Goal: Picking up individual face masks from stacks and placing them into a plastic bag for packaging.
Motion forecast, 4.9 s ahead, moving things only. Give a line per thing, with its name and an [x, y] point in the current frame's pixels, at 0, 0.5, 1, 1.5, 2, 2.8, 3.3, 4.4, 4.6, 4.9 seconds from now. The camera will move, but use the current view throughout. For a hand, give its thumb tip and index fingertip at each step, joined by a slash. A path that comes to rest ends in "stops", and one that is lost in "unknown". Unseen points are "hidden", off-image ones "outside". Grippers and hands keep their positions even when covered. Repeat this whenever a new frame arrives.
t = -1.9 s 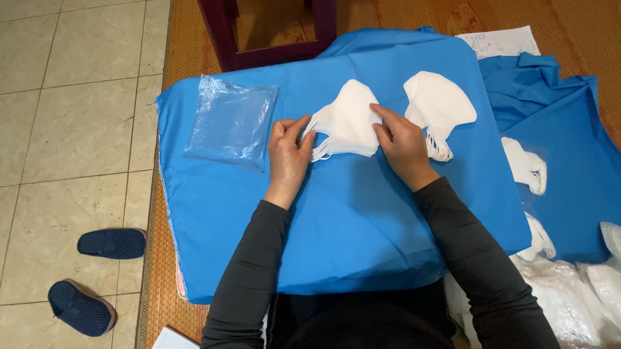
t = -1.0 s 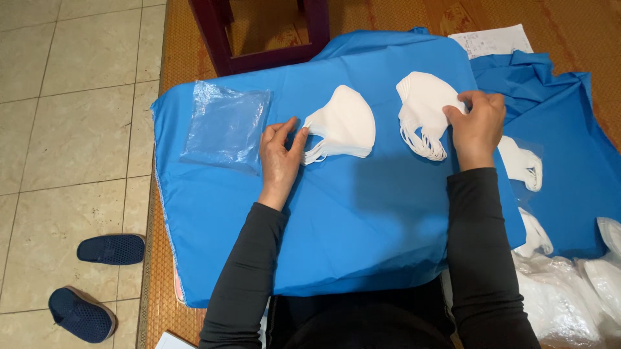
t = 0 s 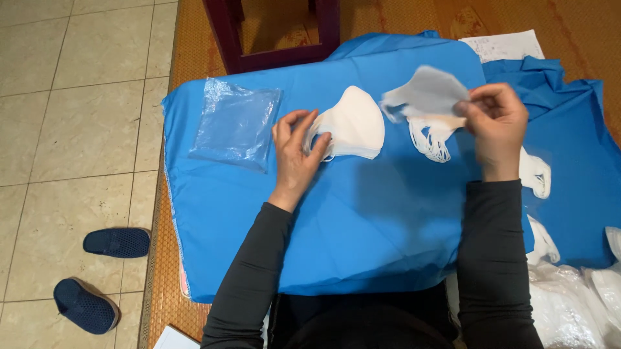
white face mask: [428, 95] [358, 111] [350, 118] [352, 120] [352, 120] hidden hidden hidden hidden hidden
white face mask: hidden [441, 103] [441, 103] [441, 103] [443, 100] [357, 113] [352, 117] [355, 121] [355, 121] hidden
white face mask: hidden hidden hidden hidden hidden [445, 104] [445, 104] [443, 105] [425, 95] [376, 102]
left hand: [326, 135]/[318, 113] [311, 131]/[305, 110] [310, 138]/[311, 121] [315, 133]/[306, 118] [313, 131]/[306, 115] [309, 131]/[306, 113] [319, 137]/[310, 116] [318, 134]/[308, 112] [324, 135]/[313, 111] [343, 146]/[326, 109]
right hand: [459, 103]/[472, 99] [385, 124]/[395, 92] [376, 130]/[372, 115] [449, 108]/[464, 86] [472, 102]/[476, 103] [386, 122]/[391, 97] [376, 130]/[370, 115] [467, 105]/[476, 106] [454, 95]/[464, 93] [405, 118]/[412, 97]

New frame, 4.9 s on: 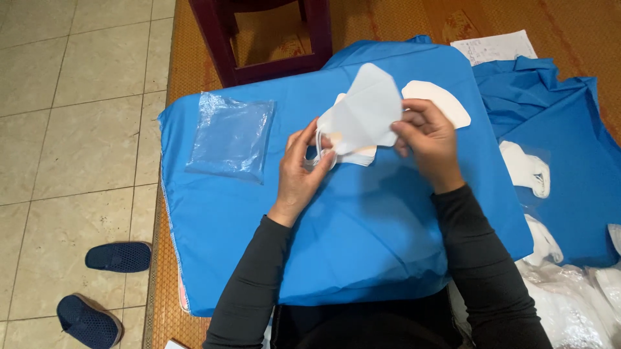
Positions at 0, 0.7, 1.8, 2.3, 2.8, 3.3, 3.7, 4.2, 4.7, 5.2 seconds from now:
white face mask: [364, 111] [343, 126] [345, 126] [345, 126] hidden hidden hidden hidden hidden hidden
white face mask: [439, 101] [439, 101] [431, 109] [414, 103] [347, 119] [345, 122] [343, 126] [345, 127] [345, 127] hidden
white face mask: hidden hidden hidden hidden [433, 108] [433, 108] [433, 108] [433, 108] [435, 106] [355, 120]
left hand: [334, 154]/[315, 119] [311, 147]/[302, 127] [308, 141]/[299, 124] [319, 145]/[311, 123] [304, 139]/[303, 126] [307, 147]/[299, 150] [304, 149]/[299, 129] [309, 141]/[298, 125] [309, 142]/[301, 124] [336, 166]/[314, 119]
right hand: [395, 124]/[401, 103] [370, 135]/[362, 122] [456, 111]/[466, 113] [453, 106]/[450, 102] [373, 133]/[377, 97] [373, 132]/[372, 104] [371, 133]/[363, 118] [450, 116]/[471, 94] [462, 114]/[469, 109] [387, 129]/[389, 117]

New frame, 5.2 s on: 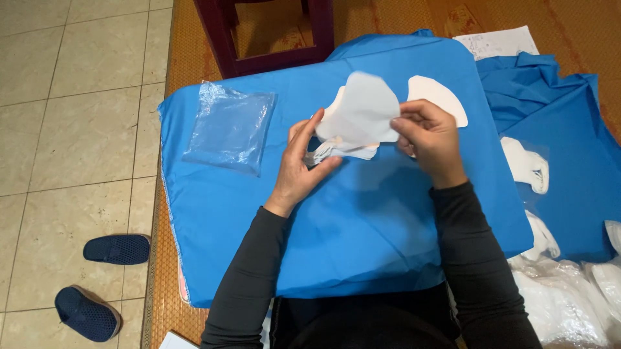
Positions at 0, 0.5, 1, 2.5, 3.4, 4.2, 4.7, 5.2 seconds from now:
white face mask: [362, 111] [347, 117] [346, 119] hidden hidden hidden hidden hidden
white face mask: [437, 98] [437, 98] [437, 98] [357, 106] [349, 119] [349, 119] hidden hidden
white face mask: hidden hidden hidden [439, 101] [439, 101] [437, 103] [363, 117] [350, 114]
left hand: [340, 159]/[319, 111] [307, 136]/[302, 117] [310, 143]/[307, 122] [317, 137]/[305, 112] [310, 141]/[305, 121] [314, 135]/[307, 115] [347, 166]/[321, 110] [311, 138]/[306, 116]
right hand: [391, 122]/[393, 110] [375, 126]/[374, 107] [374, 130]/[369, 121] [385, 117]/[392, 91] [394, 112]/[392, 101] [457, 110]/[464, 104] [401, 121]/[400, 108] [379, 121]/[375, 100]

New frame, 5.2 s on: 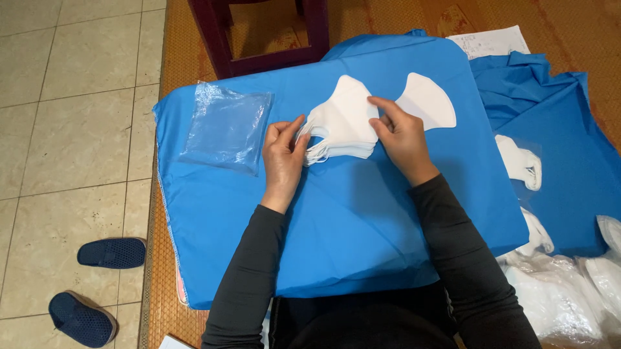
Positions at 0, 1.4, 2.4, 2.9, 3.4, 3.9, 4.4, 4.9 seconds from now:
stack of white face masks: [343, 141] [343, 141] [343, 122] [355, 126] [352, 147] [356, 151] [355, 178] [335, 193]
white face mask: [427, 101] [360, 104] [344, 114] hidden hidden hidden hidden hidden
left hand: [306, 137]/[302, 116] [329, 145]/[315, 116] [331, 107]/[305, 103] [352, 130]/[334, 116] [348, 166]/[333, 138] [354, 164]/[337, 143] [320, 208]/[314, 181] [213, 154]/[211, 144]
right hand: [374, 121]/[370, 99] [394, 115]/[385, 94] [363, 129]/[377, 98] [363, 142]/[381, 92] [355, 168]/[361, 116] [355, 174]/[367, 121] [371, 184]/[382, 123] [351, 192]/[358, 138]

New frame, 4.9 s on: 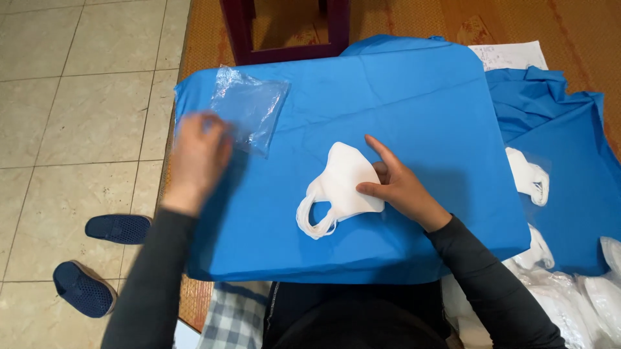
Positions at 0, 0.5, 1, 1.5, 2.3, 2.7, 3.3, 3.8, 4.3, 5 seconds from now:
clear plastic bag: [244, 110] [241, 102] [315, 120] [319, 115] [320, 123] [319, 126] [319, 128] [320, 129] [316, 125] [311, 128]
stack of white face masks: [344, 184] [343, 185] [335, 183] [336, 182] [334, 171] [328, 174] [325, 168] [321, 161] [322, 131] [317, 116]
left hand: [227, 139]/[226, 129] [238, 129]/[241, 117] [311, 152]/[311, 155] [316, 142]/[317, 137] [326, 163]/[318, 146] [317, 164]/[305, 148] [310, 153]/[307, 143] [292, 171]/[286, 143] [294, 168]/[292, 134] [293, 172]/[290, 138]
right hand: [358, 189]/[369, 136] [357, 192]/[365, 139] [348, 179]/[349, 129] [348, 177]/[338, 157] [349, 167]/[347, 148] [347, 210]/[331, 153] [354, 170]/[323, 147] [349, 159]/[317, 142] [333, 148]/[303, 124] [326, 139]/[299, 110]

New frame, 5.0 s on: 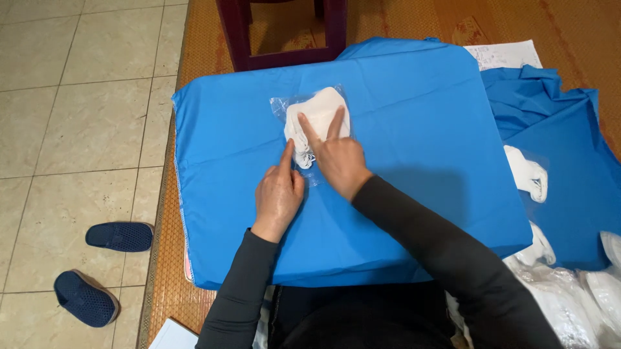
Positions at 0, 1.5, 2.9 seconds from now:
left hand: [295, 175]/[291, 141] [309, 158]/[306, 124] [308, 172]/[305, 163]
right hand: [327, 142]/[300, 114] [335, 188]/[319, 169] [354, 151]/[352, 148]

